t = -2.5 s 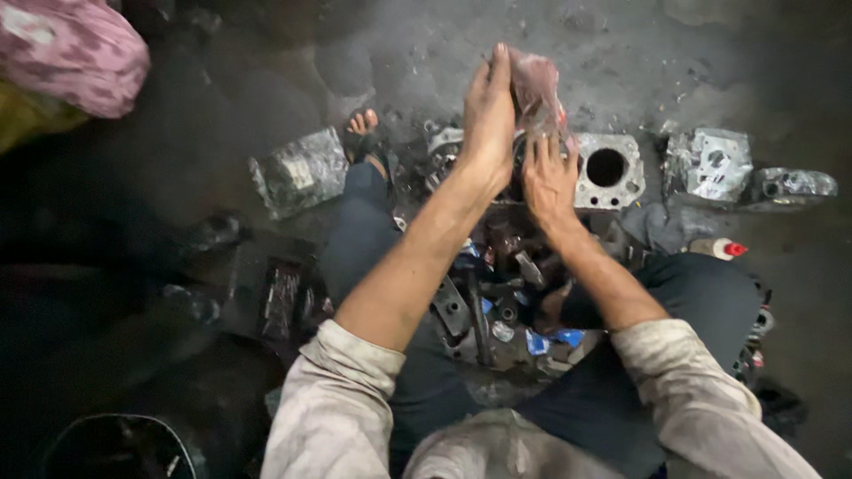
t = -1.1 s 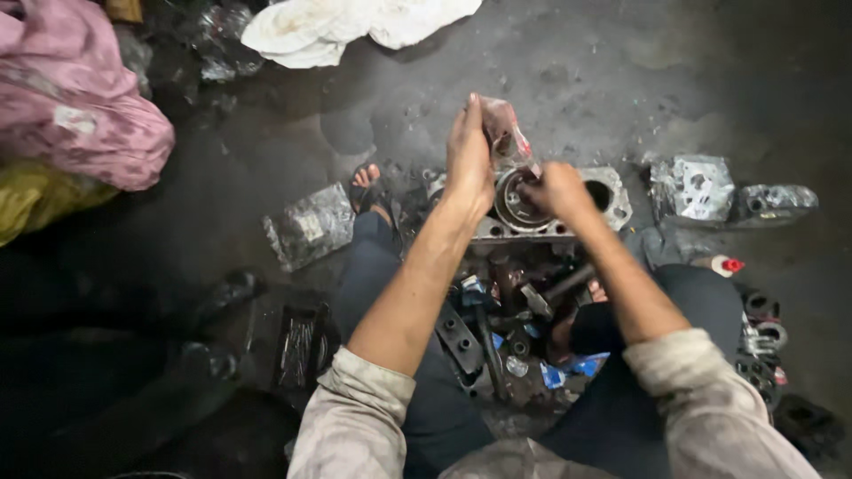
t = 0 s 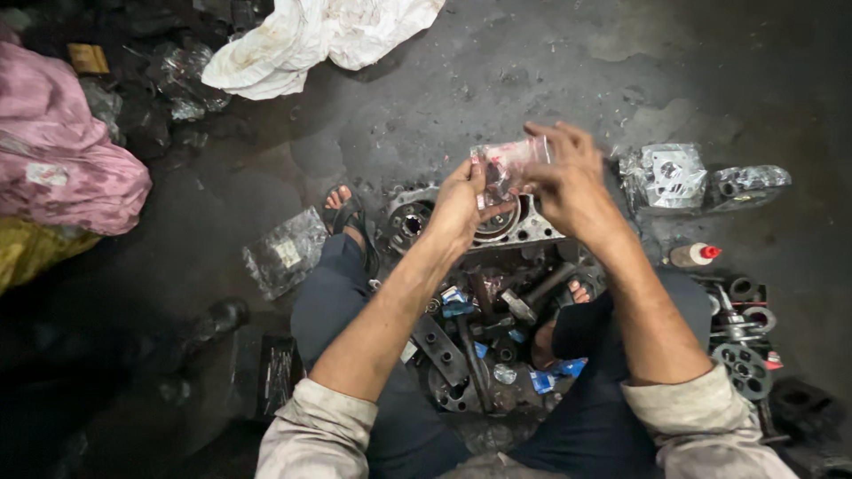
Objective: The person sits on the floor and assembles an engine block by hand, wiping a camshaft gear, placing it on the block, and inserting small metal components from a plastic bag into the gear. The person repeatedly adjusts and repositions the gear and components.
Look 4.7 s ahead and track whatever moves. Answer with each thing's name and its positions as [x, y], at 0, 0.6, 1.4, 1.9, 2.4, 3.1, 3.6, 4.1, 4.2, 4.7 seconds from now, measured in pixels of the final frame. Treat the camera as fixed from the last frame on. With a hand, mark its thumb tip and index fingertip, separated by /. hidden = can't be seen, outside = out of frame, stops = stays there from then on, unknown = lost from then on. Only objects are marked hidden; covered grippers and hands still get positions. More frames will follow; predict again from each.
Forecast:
small clear plastic parts bag with red print: [510, 165] [506, 166] [499, 167] [497, 163] [462, 139] [415, 122] [419, 124] [435, 129] [438, 130] [451, 133]
small dark ring bushing: hidden hidden hidden hidden [515, 167] [523, 177] [521, 189] [516, 197] [516, 197] hidden
left hand: [478, 162]/[499, 157] [475, 159]/[496, 159] [468, 161]/[485, 155] [467, 161]/[482, 154] [433, 147]/[446, 134] [390, 131]/[400, 120] [397, 134]/[408, 122] [409, 137]/[421, 124] [410, 136]/[424, 124] [416, 133]/[434, 123]
right hand: [534, 187]/[517, 177] [512, 187]/[513, 176] [492, 201]/[495, 182] [494, 198]/[506, 181] [529, 170]/[525, 172] [524, 186]/[523, 165] [517, 189]/[519, 181] [515, 198]/[522, 190] [517, 198]/[522, 190] [516, 196]/[512, 195]

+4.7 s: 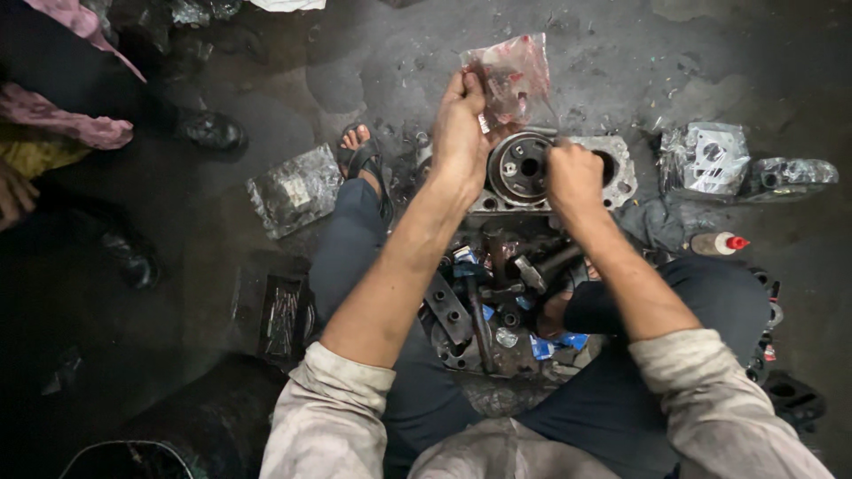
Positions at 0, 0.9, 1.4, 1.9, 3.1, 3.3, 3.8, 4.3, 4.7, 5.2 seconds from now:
small clear plastic parts bag with red print: [511, 80] [535, 104] [545, 105] [564, 126] [452, 51] [455, 47] [467, 50] [464, 58] [473, 61] [483, 57]
left hand: [471, 73]/[493, 65] [503, 103]/[522, 93] [507, 110]/[529, 106] [531, 133]/[549, 123] [427, 65]/[440, 47] [429, 63]/[443, 49] [440, 68]/[451, 45] [445, 79]/[449, 49] [444, 64]/[459, 48] [448, 61]/[470, 49]
right hand: [557, 162]/[553, 160] [568, 139]/[564, 123] [580, 145]/[564, 127] [562, 163]/[568, 136] [548, 164]/[558, 137] [551, 166]/[560, 141] [538, 159]/[544, 150] [538, 190]/[523, 177] [529, 196]/[513, 178] [501, 200]/[497, 184]

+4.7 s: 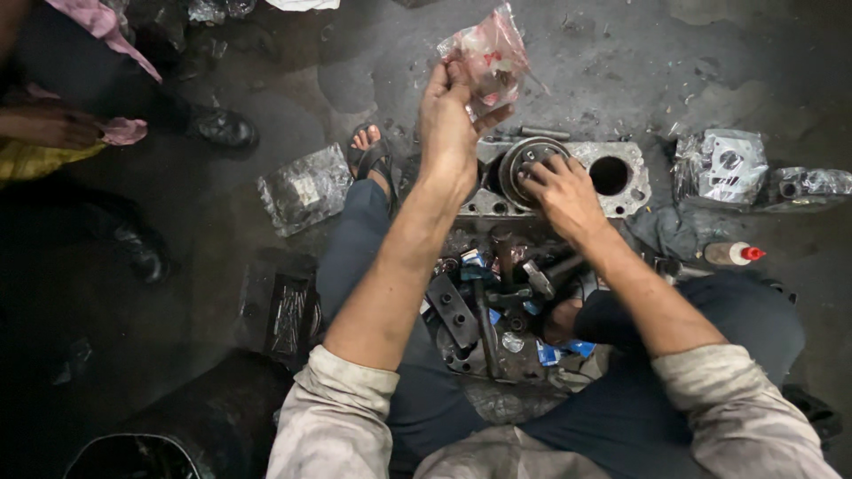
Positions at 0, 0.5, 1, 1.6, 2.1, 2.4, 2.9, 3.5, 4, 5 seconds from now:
small clear plastic parts bag with red print: [487, 60] [496, 57] [534, 83] outside outside hidden hidden hidden hidden outside
left hand: [458, 62]/[474, 47] [462, 59]/[485, 48] [512, 83]/[529, 76] [617, 210]/[618, 173] [539, 162]/[529, 136] [495, 144]/[481, 121] [465, 193]/[444, 127] [476, 195]/[448, 140] [472, 192]/[444, 139] [474, 107]/[463, 88]
right hand: [540, 195]/[524, 177] [511, 199]/[508, 183] [590, 149]/[626, 98] outside outside outside [595, 154]/[597, 143] [578, 178]/[590, 163] [583, 174]/[596, 162] [725, 341]/[784, 351]

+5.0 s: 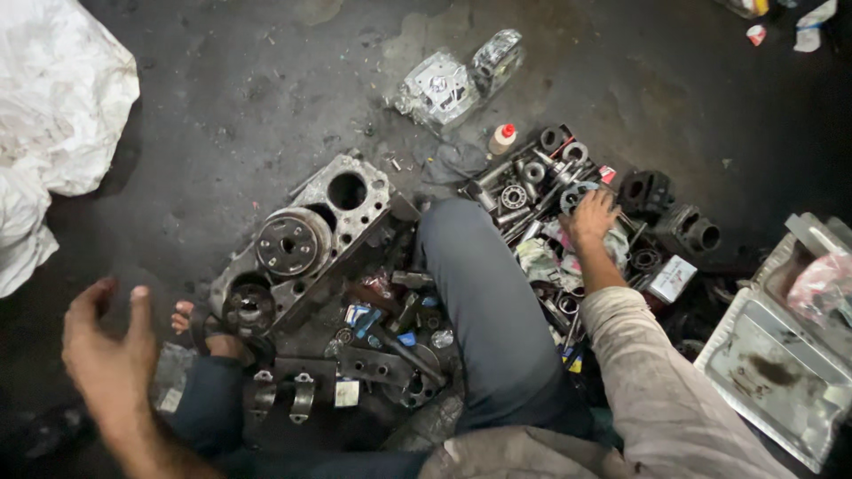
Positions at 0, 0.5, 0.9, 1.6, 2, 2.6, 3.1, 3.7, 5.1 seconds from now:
toothed metal gear with holes: [582, 202] [580, 171] [405, 149] [300, 245] [286, 259] [274, 245] [274, 240] [280, 241] [287, 242]
left hand: [138, 300]/[112, 295] [157, 268]/[123, 255] [252, 250]/[240, 229] [278, 276]/[256, 237] [280, 285]/[245, 242] [236, 252]/[245, 241] [269, 257]/[255, 252] [263, 259]/[251, 253] [250, 263]/[246, 262]
right hand: [557, 215]/[593, 186] [598, 153]/[579, 160] [449, 101]/[413, 133] [343, 190]/[317, 220] [340, 237]/[315, 244] [309, 287]/[281, 246] [299, 277]/[263, 248] [289, 233]/[283, 202] [315, 210]/[312, 207]

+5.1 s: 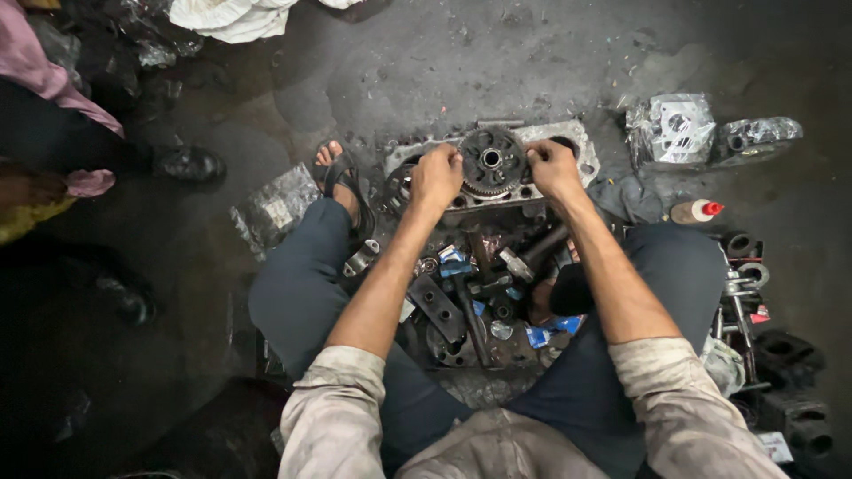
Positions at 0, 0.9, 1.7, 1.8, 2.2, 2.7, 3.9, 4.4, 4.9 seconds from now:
stained white and pink rag: [723, 365] [723, 365] [723, 365] [723, 365] [723, 365] [723, 365] outside [574, 85] [506, 171]
left hand: [459, 155]/[453, 151] [460, 171]/[449, 166] [465, 162]/[446, 143] [465, 159]/[446, 140] [429, 145]/[434, 135] [408, 217]/[413, 165] [435, 115]/[428, 89] [484, 201]/[446, 144] [484, 193]/[453, 155]
right hand: [530, 151]/[527, 148] [523, 149]/[523, 141] [521, 147]/[525, 145] [521, 148]/[526, 148] [526, 147]/[531, 127] [523, 137]/[527, 117] outside [565, 115]/[573, 103] [499, 182]/[481, 169]

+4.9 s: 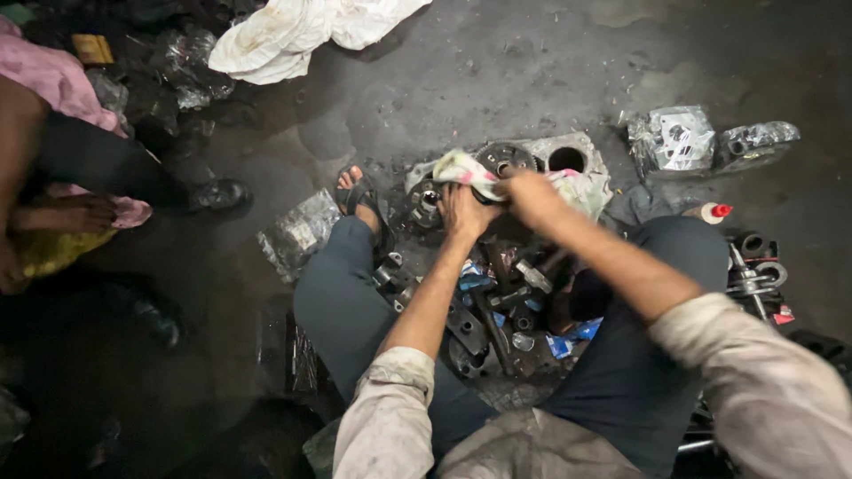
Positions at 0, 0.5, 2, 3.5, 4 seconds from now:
stained white and pink rag: [526, 182] [539, 183] [555, 194] [518, 207] [542, 176]
right hand: [517, 196]/[499, 184] [510, 196]/[499, 183] [523, 166]/[506, 148] [540, 209]/[519, 194] [527, 201]/[528, 167]

